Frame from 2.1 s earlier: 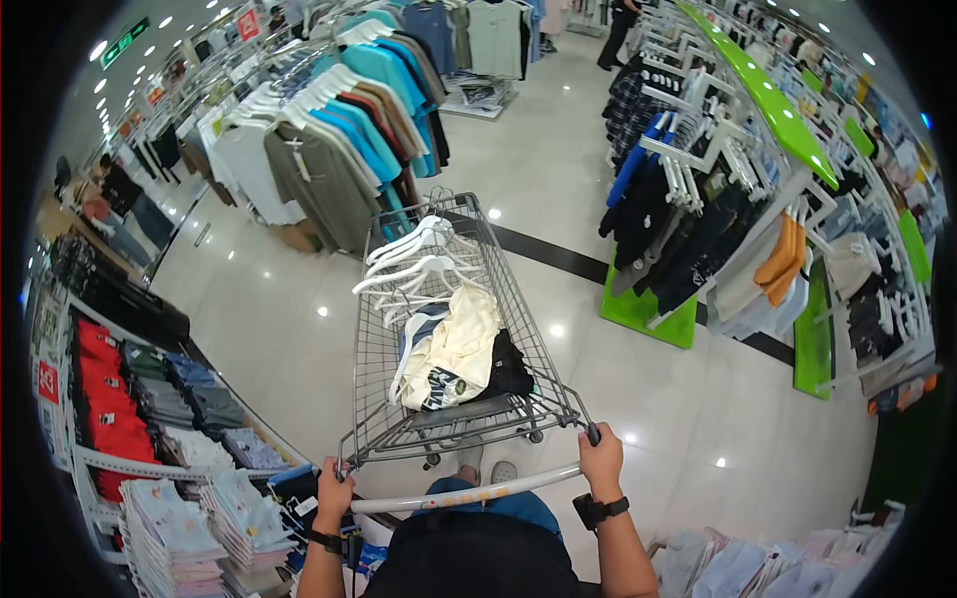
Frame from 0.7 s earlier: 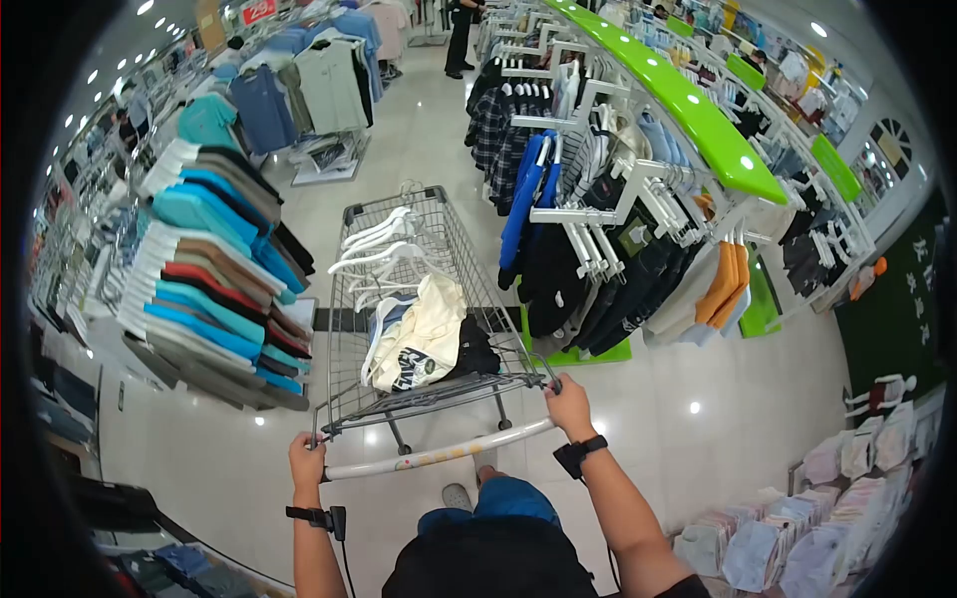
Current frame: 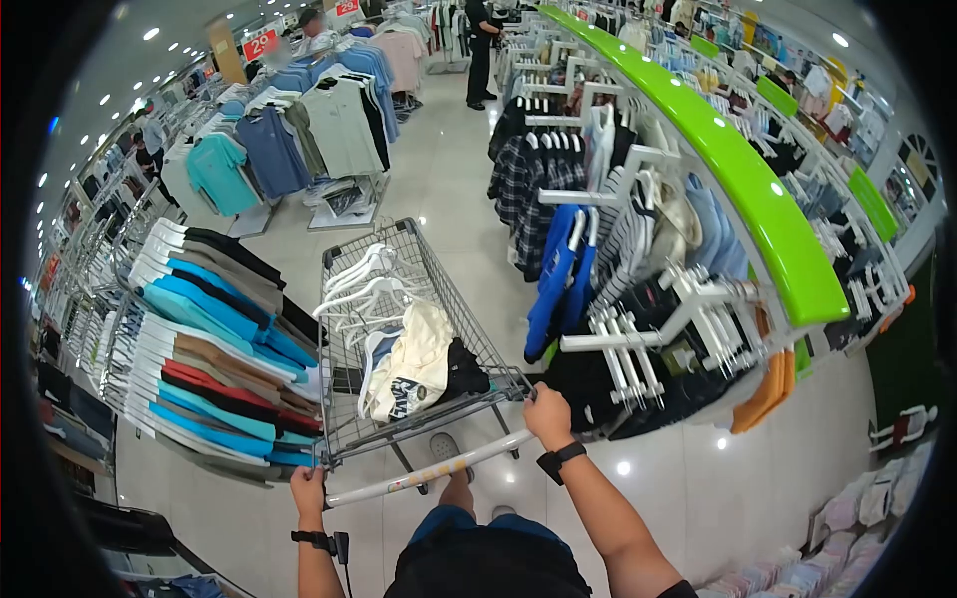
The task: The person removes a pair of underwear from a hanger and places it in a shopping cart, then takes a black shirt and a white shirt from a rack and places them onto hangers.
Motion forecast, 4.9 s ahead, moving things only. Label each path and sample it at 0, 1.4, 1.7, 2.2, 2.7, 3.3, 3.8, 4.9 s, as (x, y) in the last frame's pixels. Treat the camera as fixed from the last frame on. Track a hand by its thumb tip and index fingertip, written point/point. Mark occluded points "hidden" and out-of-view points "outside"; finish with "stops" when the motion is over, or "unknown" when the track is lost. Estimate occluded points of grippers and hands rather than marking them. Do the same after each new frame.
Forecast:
metal shopping cart: (401, 351) (363, 176) (351, 177) (333, 171) (306, 165) (283, 186) (275, 182) (283, 189)
cream printed shirt: (410, 363) (410, 363) (410, 363) (410, 363) (410, 363) (410, 363) (410, 363) (240, 165)
left hand: (317, 467)/(312, 478) (371, 228)/(364, 232) (392, 191)/(390, 186) (344, 316)/(345, 326) (366, 293)/(374, 297) (340, 326)/(342, 330) (293, 269)/(296, 273) (241, 202)/(240, 206)
right hand: (528, 400)/(537, 393) (433, 164)/(452, 152) (402, 183)/(416, 172) (393, 153)/(396, 148) (353, 156)/(358, 150) (332, 159)/(338, 153) (309, 149)/(309, 133) (273, 169)/(271, 171)

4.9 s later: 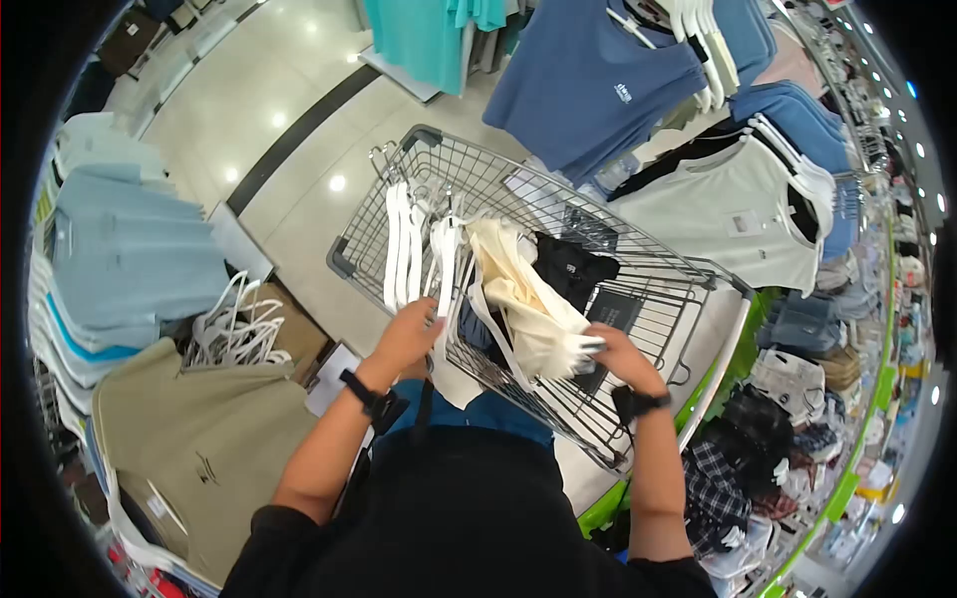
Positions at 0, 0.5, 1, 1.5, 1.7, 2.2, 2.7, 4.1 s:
black T-shirt: (571, 266) (571, 266) (565, 273) (565, 273) (614, 290) (461, 334) (461, 315) (484, 318)
cream printed shirt: (526, 303) (614, 403) (553, 362) stops
white plastic hanger: (446, 269) (443, 260) (390, 246) (358, 280) (342, 225) (375, 200) (507, 339) (614, 329)
left hand: (444, 323)/(433, 307) (442, 317)/(431, 283) (370, 367)/(355, 315) (354, 397)/(336, 401) (347, 357)/(327, 367) (356, 323)/(353, 337) (431, 398)/(413, 385) (429, 331)/(428, 333)
right hand: (590, 356)/(582, 345) (739, 395)/(727, 381) (556, 287)/(572, 279) (562, 263)/(559, 270) (691, 296)/(680, 264) (423, 421)/(417, 377) (529, 353)/(551, 268) (677, 357)/(641, 350)

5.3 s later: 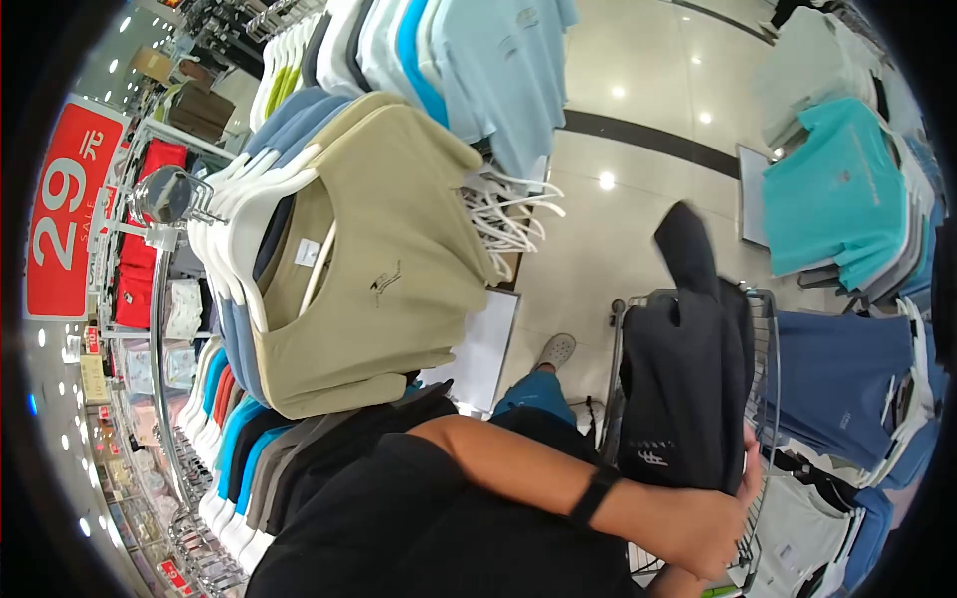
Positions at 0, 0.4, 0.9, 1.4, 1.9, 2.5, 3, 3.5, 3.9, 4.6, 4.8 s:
black T-shirt: (685, 381) (709, 333) (709, 440) (635, 526) (457, 584) outside outside outside outside (394, 589) (405, 579)
white plastic hanger: hidden (751, 463) (696, 538) (682, 556) (509, 586) outside outside outside outside outside (439, 595)
left hand: (698, 557)/(704, 547) (707, 452)/(734, 439) (609, 494)/(610, 482) (514, 559)/(525, 548) outside outside (368, 591)/(353, 588) outside outside outside outside
right hand: (763, 449)/(743, 424) (787, 454)/(778, 417) (753, 535)/(756, 502) (744, 555)/(748, 530) outside/(531, 579) outside outside outside outside outside outside/(444, 585)

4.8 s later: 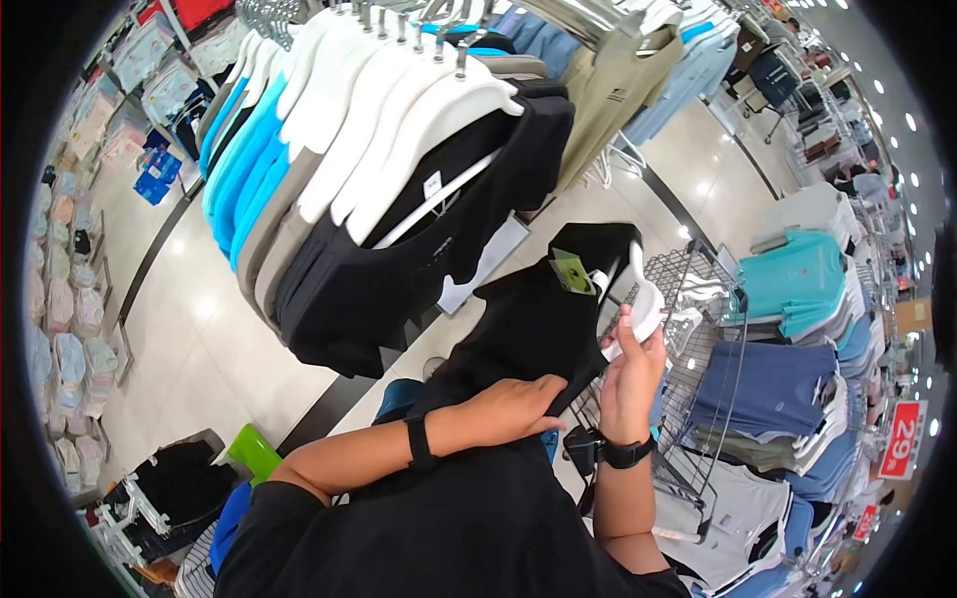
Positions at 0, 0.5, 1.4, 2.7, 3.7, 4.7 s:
black T-shirt: (531, 321) (558, 324) (508, 260) (613, 311) (459, 269) (626, 227)
white plastic hanger: (640, 306) (646, 362) (544, 196) (737, 275) (481, 126) (564, 123)
left hand: (562, 424)/(562, 387) (522, 364)/(531, 305) (445, 324)/(425, 297) (379, 331)/(372, 291) (359, 341)/(351, 324) (525, 341)/(518, 352)
right hand: (624, 317)/(638, 299) (696, 384)/(696, 348) (554, 193)/(575, 149) (773, 295)/(760, 285) (544, 141)/(574, 110) (650, 350)/(645, 357)

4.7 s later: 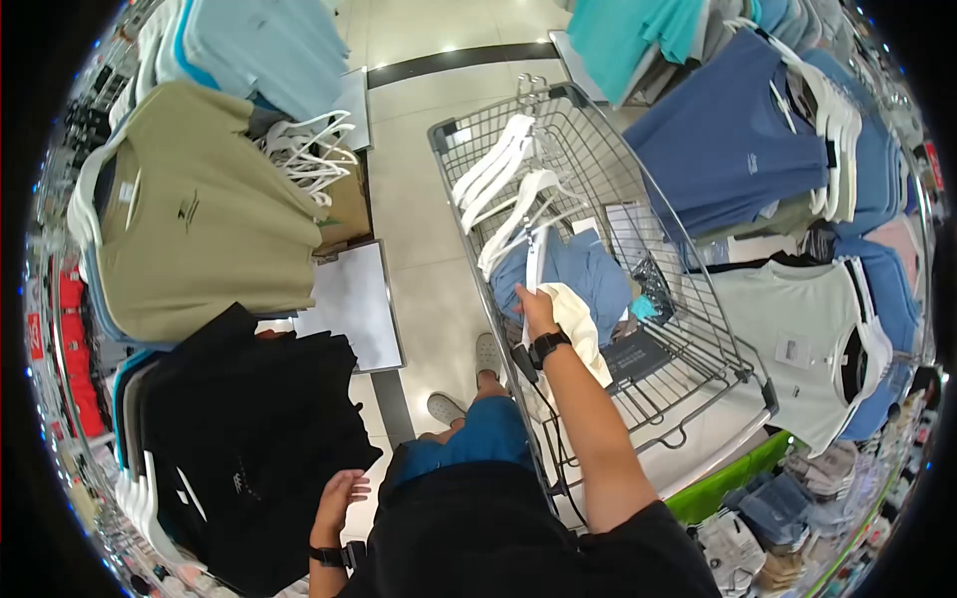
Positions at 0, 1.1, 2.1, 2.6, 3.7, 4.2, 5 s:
cream printed shirt: (573, 329) (548, 317) (466, 405) (504, 480) outside (306, 548) (186, 477)
white plastic hanger: (534, 266) (377, 319) (399, 403) (478, 368) (645, 452) (594, 382) (336, 151)
left hand: (349, 472)/(361, 474) (373, 376)/(369, 366) (424, 450)/(403, 339) (435, 470)/(469, 412) (387, 515)/(421, 529) (102, 363)/(138, 349) (100, 400)/(87, 368)
right hand: (513, 286)/(517, 297) (534, 351)/(542, 340) (425, 490)/(421, 459) (519, 478)/(556, 430) (569, 508)/(661, 418) (512, 445)/(615, 345) (317, 276)/(334, 82)

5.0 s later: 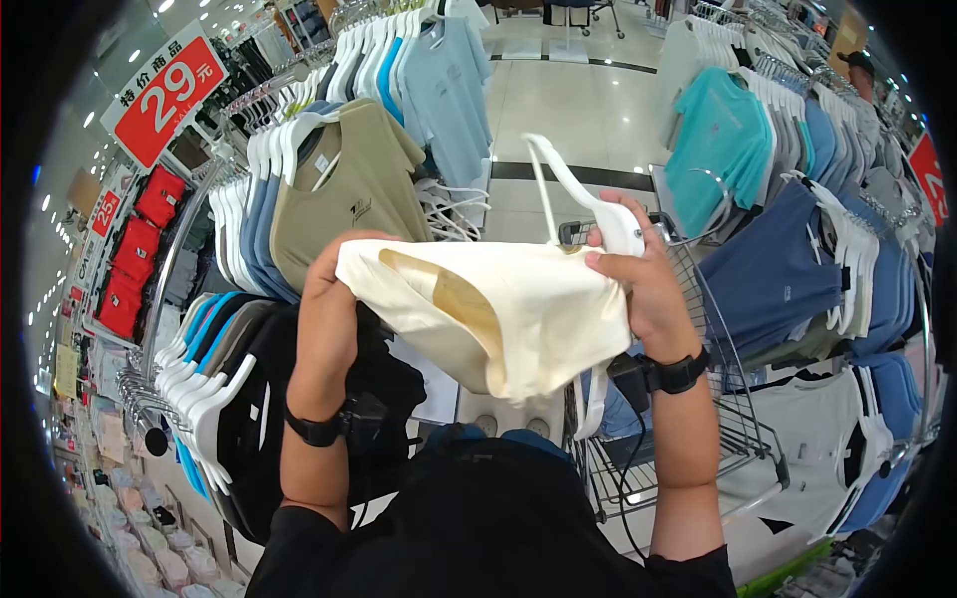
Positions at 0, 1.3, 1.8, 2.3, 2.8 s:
cream printed shirt: (486, 314) (471, 115) (538, 71) (590, 71) (576, 26)
white plastic hanger: (606, 224) (539, 145) (573, 90) (614, 51) (602, 39)
left hand: (370, 263)/(389, 237) (458, 106)/(481, 98) (511, 53)/(513, 34) (571, 88)/(582, 102) (567, 12)/(576, 19)
right hand: (591, 261)/(602, 198) (565, 145)/(556, 144) (590, 92)/(580, 94) (626, 48)/(621, 55) (602, 34)/(612, 40)

